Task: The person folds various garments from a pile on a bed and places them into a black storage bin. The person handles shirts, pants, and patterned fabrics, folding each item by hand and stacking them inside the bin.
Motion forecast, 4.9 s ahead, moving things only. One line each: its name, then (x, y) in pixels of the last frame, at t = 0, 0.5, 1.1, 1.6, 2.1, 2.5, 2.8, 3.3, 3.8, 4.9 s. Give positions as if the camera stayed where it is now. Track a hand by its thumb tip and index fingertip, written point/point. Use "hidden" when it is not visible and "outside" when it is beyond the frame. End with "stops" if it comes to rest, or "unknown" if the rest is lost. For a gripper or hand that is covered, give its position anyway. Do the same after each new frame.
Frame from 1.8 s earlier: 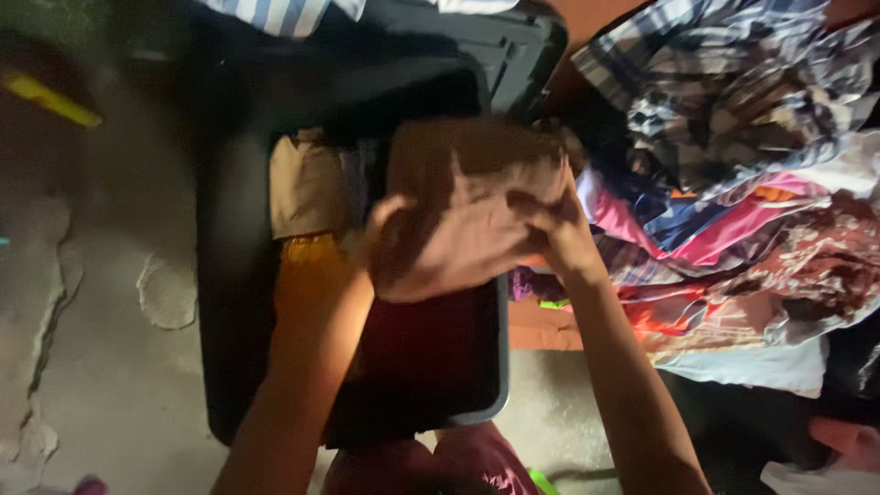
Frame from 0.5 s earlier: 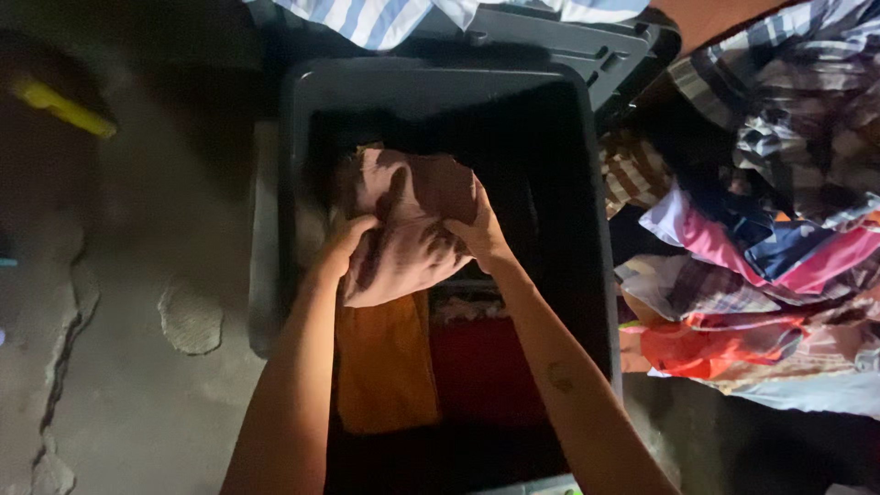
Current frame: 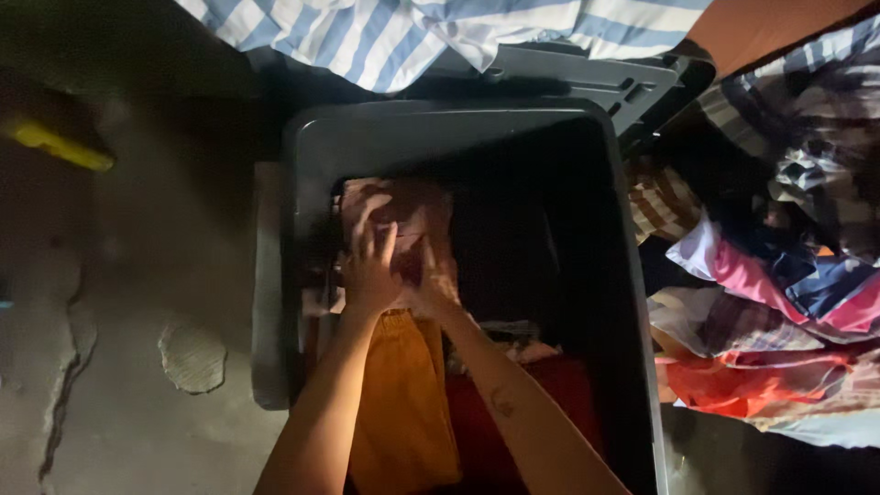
red and light-blue patterned garment: hidden hidden hidden (625, 272) (625, 272) (565, 276) (553, 278) (551, 258) (572, 268) outside
left hand: (394, 279)/(379, 230) (433, 265)/(422, 219) (634, 274)/(658, 250) (641, 264)/(670, 258) (635, 210)/(658, 195) (635, 228)/(643, 217) (650, 222)/(656, 211) (666, 179)/(676, 176) (634, 199)/(659, 191) (878, 272)/(834, 220)
right hand: (395, 282)/(431, 231) (494, 276)/(509, 242) (650, 294)/(654, 267) (721, 305)/(719, 284) (617, 291)/(607, 274) (549, 270)/(542, 269) (538, 259)/(532, 262) (528, 239)/(513, 246) (558, 260)/(551, 261) outside

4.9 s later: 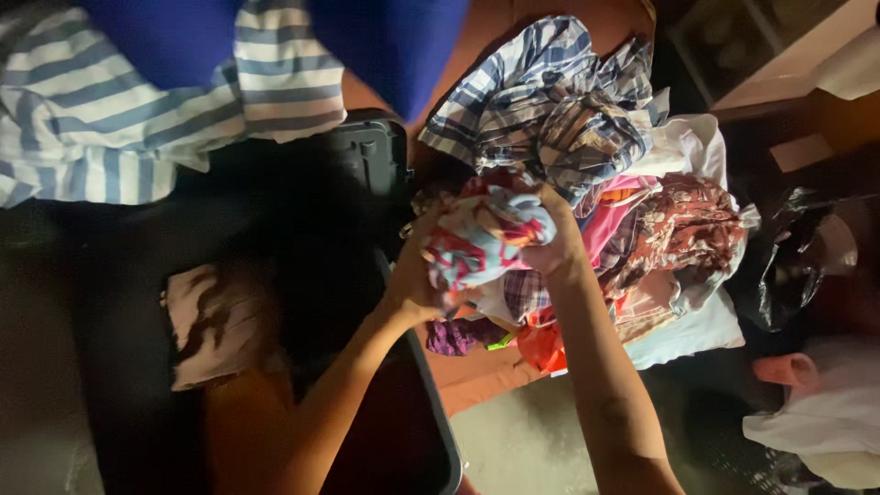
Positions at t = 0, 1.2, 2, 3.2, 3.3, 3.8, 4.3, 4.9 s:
red and light-blue patterned garment: (484, 237) (378, 285) (249, 347) (217, 326) (214, 331) (217, 333) (218, 312) (218, 312)
left hand: (435, 238)/(437, 211) (376, 345)/(348, 273) (228, 368)/(269, 345) (214, 347)/(172, 333) (232, 360)/(184, 332) (260, 356)/(228, 327) (281, 307)/(259, 277) (390, 320)/(394, 295)
right hand: (532, 188)/(508, 182) (439, 232)/(417, 223) (276, 277)/(264, 276) (246, 332)/(271, 288) (252, 338)/(266, 298) (256, 343)/(252, 313) (269, 302)/(269, 288) (397, 320)/(392, 311)

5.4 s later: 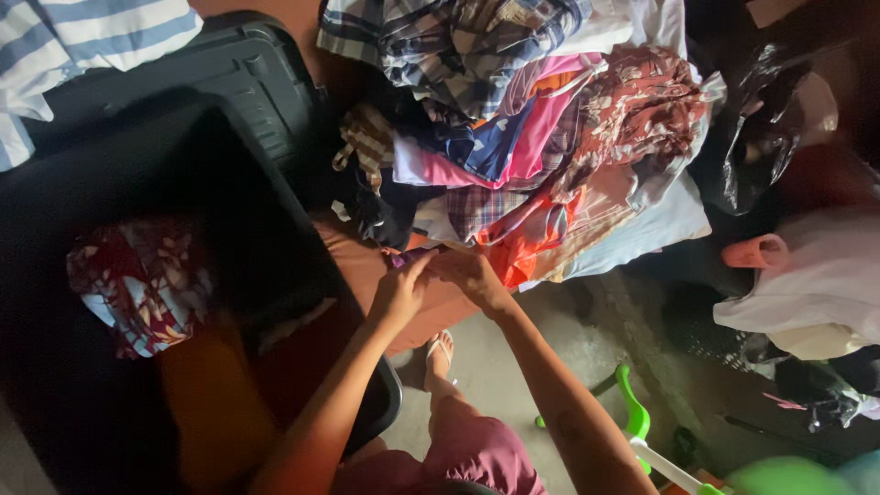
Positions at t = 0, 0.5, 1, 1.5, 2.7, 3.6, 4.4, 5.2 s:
orange floral garment: (529, 245) (529, 245) (529, 245) (527, 233) (535, 239) (679, 149) (560, 199) (516, 240)
left hand: (421, 279)/(431, 252) (408, 243)/(414, 237) (469, 224)/(475, 218) (490, 213)/(495, 210) (541, 201)/(551, 192) (547, 189)/(560, 145) (559, 210)/(563, 160) (554, 221)/(551, 183)
right hand: (438, 269)/(430, 267) (528, 219)/(525, 209) (568, 177)/(579, 183) (583, 138)/(583, 143) (581, 189)/(572, 188) (768, 118)/(764, 100) (585, 213)/(555, 204) (576, 176)/(571, 167)

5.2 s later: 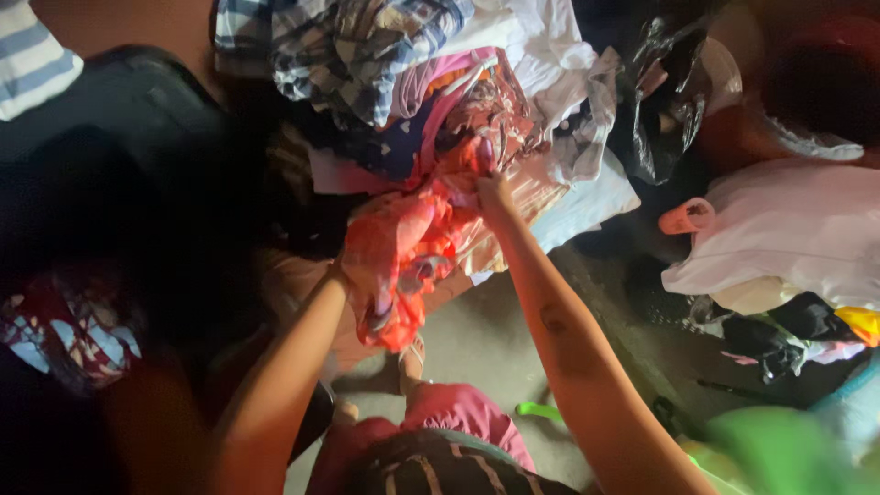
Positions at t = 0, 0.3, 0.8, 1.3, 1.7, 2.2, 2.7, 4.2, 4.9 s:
orange floral garment: (410, 254) (423, 244) (368, 360) (281, 388) (251, 385) (301, 330) (278, 270) (411, 267) (274, 351)
left hand: (418, 237)/(418, 197) (427, 244)/(432, 206) (333, 372)/(359, 336) (313, 353)/(332, 315) (238, 344)/(268, 304) (257, 325)/(281, 301) (189, 167)/(217, 138) (206, 233)/(200, 216) (281, 296)/(297, 220)
right hand: (477, 178)/(471, 170) (504, 192)/(493, 182) (458, 344)/(449, 336) (277, 426)/(296, 348) (282, 374)/(285, 333) (330, 317)/(349, 278) (390, 283)/(431, 248) (604, 193)/(576, 169) (282, 244)/(283, 225)

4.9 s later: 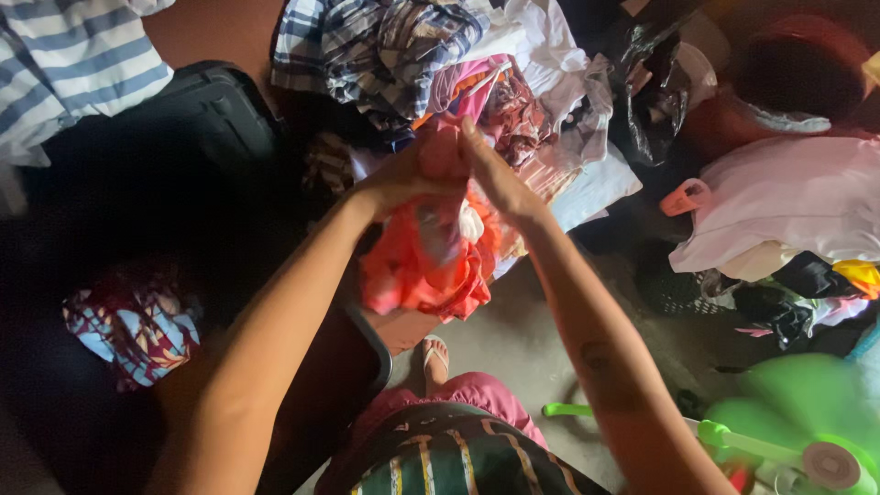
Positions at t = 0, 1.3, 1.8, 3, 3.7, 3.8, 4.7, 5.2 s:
orange floral garment: (435, 241) (470, 165) (423, 165) (440, 190) (446, 197) (445, 196) (398, 255) (411, 228)
left hand: (453, 182)/(453, 134) (354, 123)/(363, 98) (438, 199)/(449, 192) (375, 141)/(387, 139) (428, 158)/(430, 140) (413, 146)/(410, 123) (395, 273)/(402, 270) (411, 251)/(418, 250)
right hand: (466, 132)/(440, 140) (565, 155)/(553, 132) (545, 84)/(521, 81) (518, 137)/(518, 136) (474, 182)/(478, 150) (472, 171)/(477, 148) (406, 233)/(411, 173) (518, 187)/(490, 180)

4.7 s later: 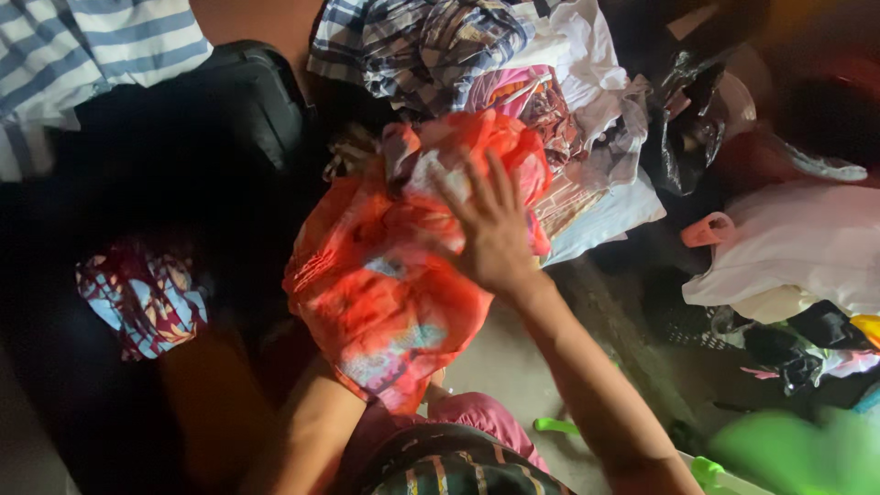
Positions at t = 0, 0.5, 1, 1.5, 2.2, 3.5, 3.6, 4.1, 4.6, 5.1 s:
orange floral garment: (410, 261) (426, 233) (431, 191) (416, 151) (223, 172) (197, 213) (199, 213) (138, 242) (227, 242) (265, 249)
left hand: (404, 275)/(411, 273) (423, 254)/(429, 253) (420, 208)/(425, 208) (323, 167)/(316, 163) (71, 188)/(25, 186) (162, 218)/(133, 197) (167, 218)/(142, 202) (96, 239)/(80, 224) (185, 193)/(179, 179) (164, 215)/(166, 213)
right hand: (422, 245)/(434, 185) (541, 206)/(512, 193) (515, 164)/(500, 157) (491, 70)/(498, 57) (246, 75)/(253, 59) (223, 163)/(247, 142) (220, 163)/(244, 136) (178, 234)/(180, 211) (294, 251)/(297, 243) (328, 270)/(329, 270)

